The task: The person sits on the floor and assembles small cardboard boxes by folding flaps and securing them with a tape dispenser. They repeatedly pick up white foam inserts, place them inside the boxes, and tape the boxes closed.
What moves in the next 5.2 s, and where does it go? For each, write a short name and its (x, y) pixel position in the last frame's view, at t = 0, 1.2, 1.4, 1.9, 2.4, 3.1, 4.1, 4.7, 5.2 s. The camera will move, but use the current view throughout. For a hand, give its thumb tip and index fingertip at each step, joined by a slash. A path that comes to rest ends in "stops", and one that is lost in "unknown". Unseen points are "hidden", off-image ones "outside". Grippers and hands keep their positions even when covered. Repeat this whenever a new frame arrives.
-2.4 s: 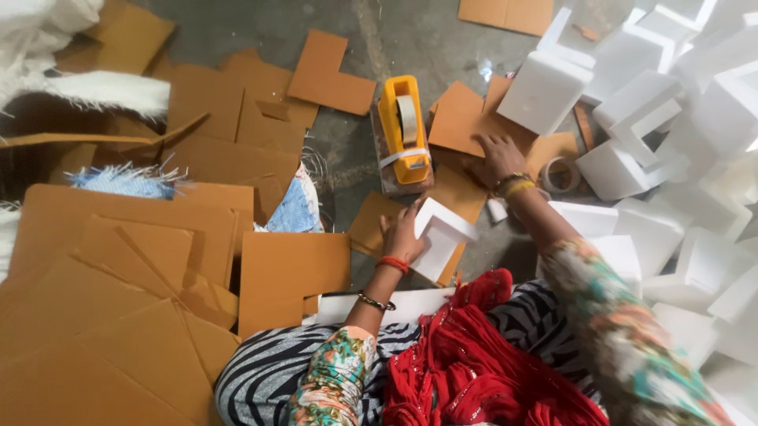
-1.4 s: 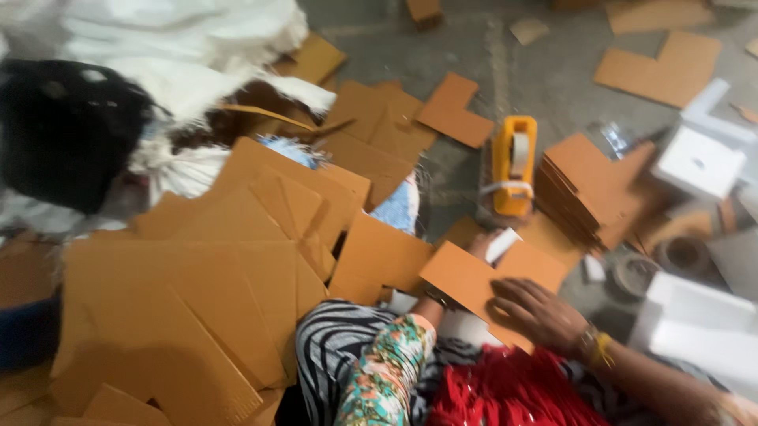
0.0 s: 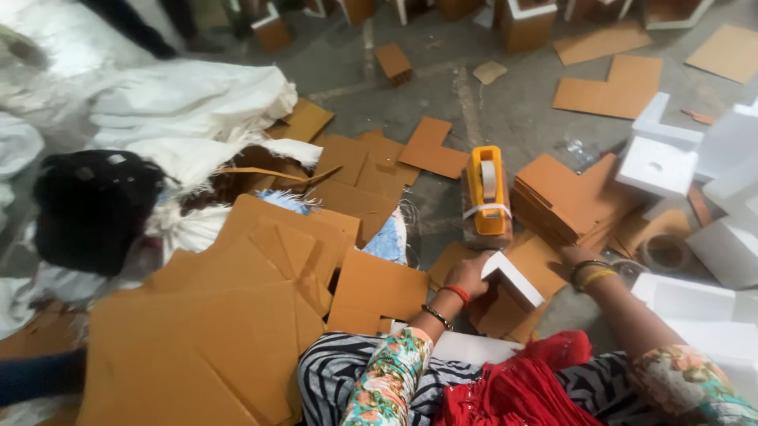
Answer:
white foam corner insert: (510, 279) (484, 256) (486, 254) (493, 255) (503, 264) (481, 263) (489, 252) (499, 261) (485, 238)
L-shaped brown cardboard liner: (500, 308) (488, 289) (491, 286) (496, 287) (500, 290) (492, 287) (493, 284) (497, 292) (487, 265)
L-shaped brown cardboard cover: (521, 270) (476, 242) hidden hidden hidden hidden hidden hidden hidden
left hand: (484, 280)/(492, 250) (483, 261)/(479, 246) (488, 258)/(483, 243) (476, 265)/(488, 245) (481, 269)/(502, 253) (474, 257)/(469, 240) (492, 263)/(488, 243) (489, 269)/(500, 251) (457, 250)/(451, 237)
right hand: (541, 262)/(553, 261) (496, 203)/(505, 214) (505, 246)/(520, 260) (502, 254)/(507, 236) (514, 253)/(509, 253) (518, 265)/(513, 243) (504, 267)/(523, 265) (510, 253)/(510, 254) (526, 262)/(522, 250)

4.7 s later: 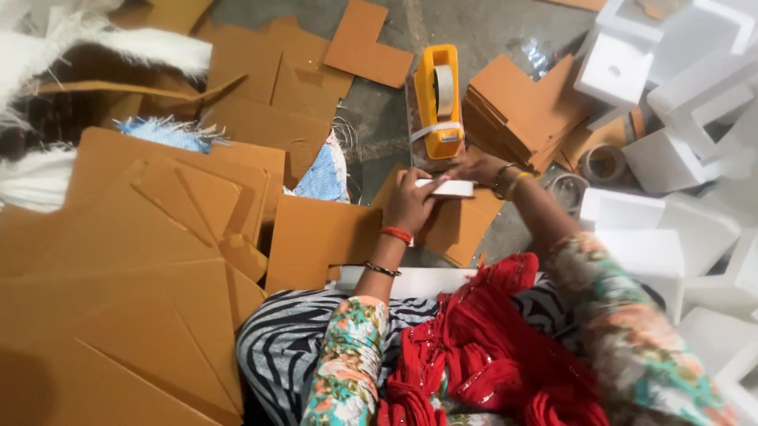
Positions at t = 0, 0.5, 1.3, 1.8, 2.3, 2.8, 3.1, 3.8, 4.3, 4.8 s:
white foam corner insert: (443, 188) (431, 165) (443, 178) (444, 182) (458, 194) (443, 185) (419, 187) (435, 181) (449, 182) (483, 198)
L-shaped brown cardboard liner: (441, 220) (432, 195) (440, 212) (443, 217) (453, 220) (429, 194) hidden hidden hidden hidden
L-shaped brown cardboard cover: hidden hidden hidden hidden (451, 180) (480, 197) (455, 202) (458, 208) (472, 209) (515, 236)
left hand: (435, 199)/(447, 179) (401, 180)/(394, 165) (438, 185)/(443, 166) (437, 193)/(442, 170) (441, 199)/(460, 183) (420, 181)/(406, 160) (430, 182)/(421, 167) (449, 180)/(443, 168) (465, 195)/(455, 164) (473, 261)/(494, 201)
right hand: (454, 177)/(453, 178) (471, 189)/(467, 175) (453, 144)/(453, 149) (448, 190)/(454, 170) (463, 177)/(463, 173) (496, 173)/(484, 159) (470, 134)/(469, 130) (454, 176)/(468, 160) (472, 145)/(465, 152) (507, 185)/(502, 185)

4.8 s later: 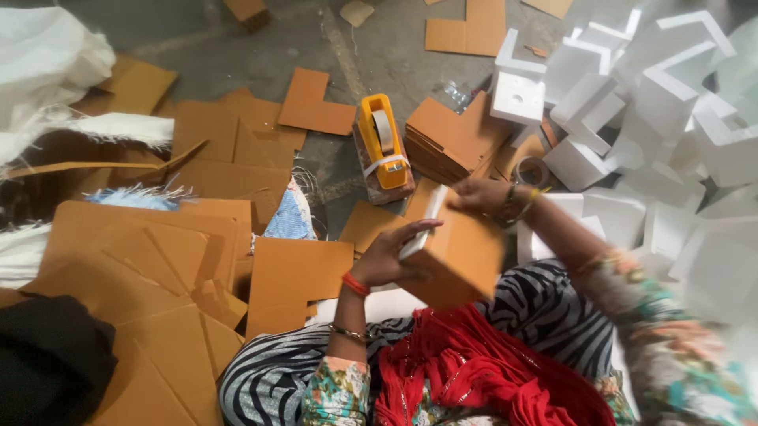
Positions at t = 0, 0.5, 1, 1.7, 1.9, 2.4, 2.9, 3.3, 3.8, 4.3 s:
white foam corner insert: (519, 98) (519, 98) (510, 98) (413, 229) (409, 242) (417, 238) (417, 237) (414, 270) (408, 215) (404, 210)
L-shaped brown cardboard liner: (457, 134) (457, 134) (457, 134) (457, 134) (457, 134) (458, 130) (443, 134) (396, 226) (417, 229) (416, 230)
left hand: (425, 278)/(432, 222) (375, 229)/(372, 224) (376, 234)/(364, 220) (365, 237)/(344, 211) (362, 222)/(345, 211) (399, 241)/(391, 216) (395, 240)/(391, 218) (391, 236)/(387, 218) (397, 223)/(398, 209) (394, 221)/(395, 208)
right hand: (446, 208)/(443, 209) (500, 64)/(506, 51) (501, 143)/(512, 120) (444, 220)/(428, 209) (430, 236)/(414, 228) (448, 173)/(463, 138) (464, 159)/(465, 153) (429, 255)/(407, 235) (432, 271)/(410, 246) (432, 265)/(413, 244)

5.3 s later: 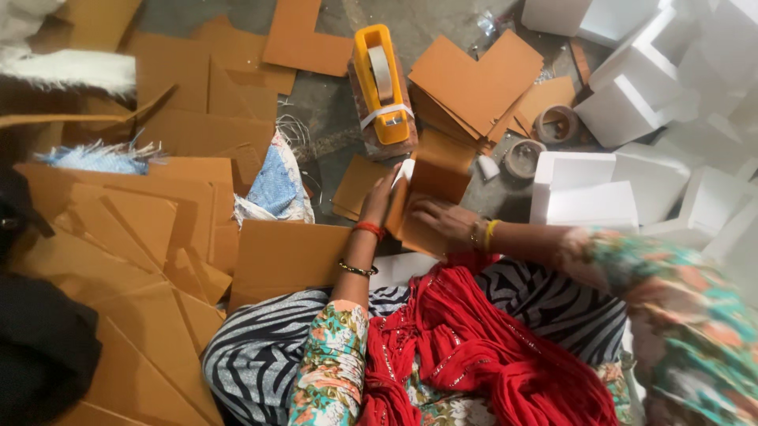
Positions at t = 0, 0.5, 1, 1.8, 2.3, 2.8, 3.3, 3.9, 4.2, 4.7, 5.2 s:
white foam corner insert: (405, 172) (422, 179) (411, 197) (386, 175) (386, 170) (386, 166) (425, 203) (420, 209) stops
L-shaped brown cardboard liner: (426, 199) (424, 211) (410, 225) (389, 211) (394, 205) (393, 203) (421, 228) (422, 231) stops
L-shaped brown cardboard cover: (361, 189) (361, 189) (428, 162) (368, 163) (381, 170) (396, 178) (414, 188) (420, 190) (418, 188) (417, 187) (410, 191)
left hand: (404, 182)/(402, 164) (404, 191)/(398, 159) (383, 214)/(382, 171) (384, 178)/(374, 167) (389, 175)/(377, 163) (391, 175)/(379, 159) (426, 213)/(419, 189) (421, 218)/(416, 194) stops
right hand: (432, 244)/(412, 217) (444, 233)/(433, 223) (442, 190)/(449, 169) (390, 111)/(398, 117) (404, 183)/(422, 180) (393, 137)/(395, 139) (447, 149)/(440, 137) (442, 188)/(424, 187) (435, 186)/(428, 185) (436, 190)/(429, 186) (441, 194)/(431, 190)

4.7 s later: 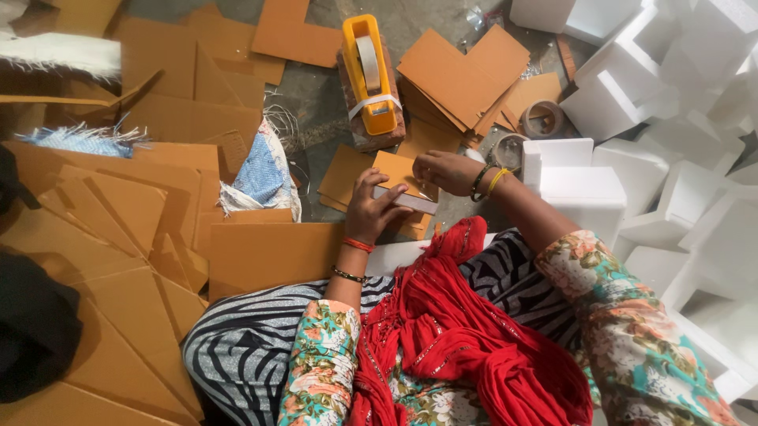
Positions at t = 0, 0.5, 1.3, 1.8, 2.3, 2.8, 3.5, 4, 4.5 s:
white foam corner insert: (407, 200) (409, 203) (411, 205) (411, 204) (413, 205) (411, 203) (410, 202) (384, 133) (384, 155)
L-shaped brown cardboard liner: (409, 222) (409, 225) (413, 226) (412, 226) (415, 226) (413, 225) (411, 223) (388, 170) (386, 193)
left hand: (409, 210)/(404, 186) (410, 210)/(405, 186) (413, 214)/(409, 189) (413, 214)/(409, 190) (413, 214)/(409, 190) (414, 213)/(409, 188) (389, 200)/(404, 186) (345, 178)/(340, 164) (382, 165)/(383, 145)
right hand: (424, 179)/(417, 175) (429, 183)/(419, 179) (431, 186)/(426, 183) (433, 180)/(427, 175) (432, 188)/(431, 184) (430, 186)/(430, 167) (425, 188)/(427, 151) (421, 168)/(425, 144) (408, 163)/(412, 152)

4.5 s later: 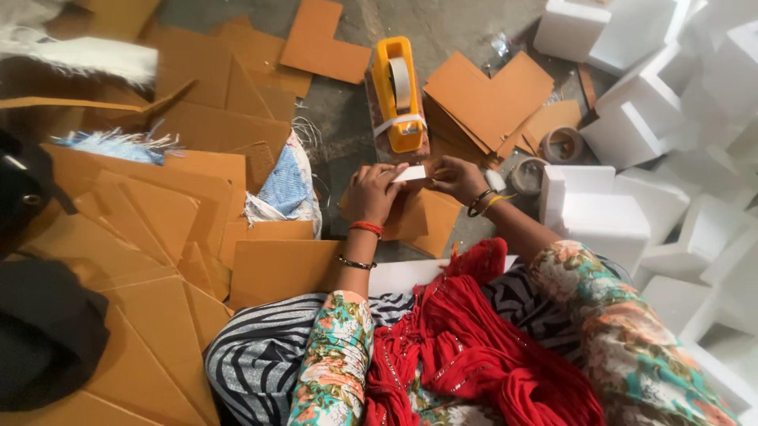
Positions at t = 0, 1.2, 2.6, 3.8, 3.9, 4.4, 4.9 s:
white foam corner insert: (407, 175) (405, 176) (420, 201) (410, 175) (410, 174) (415, 175) (429, 191)
L-shaped brown cardboard liner: (406, 213) (402, 216) (415, 226) (409, 213) (412, 213) (414, 214) (422, 216)
left hand: (406, 185)/(408, 166) (397, 185)/(406, 168) (399, 198)/(412, 186) (407, 179)/(407, 166) (407, 179)/(407, 165) (408, 184)/(410, 168) (413, 192)/(432, 178)
right hand: (430, 184)/(433, 173) (409, 113)/(413, 118) (437, 176)/(429, 173) (420, 182)/(430, 192) (421, 186)/(434, 191) (410, 160)/(407, 153) (433, 173)/(424, 168)

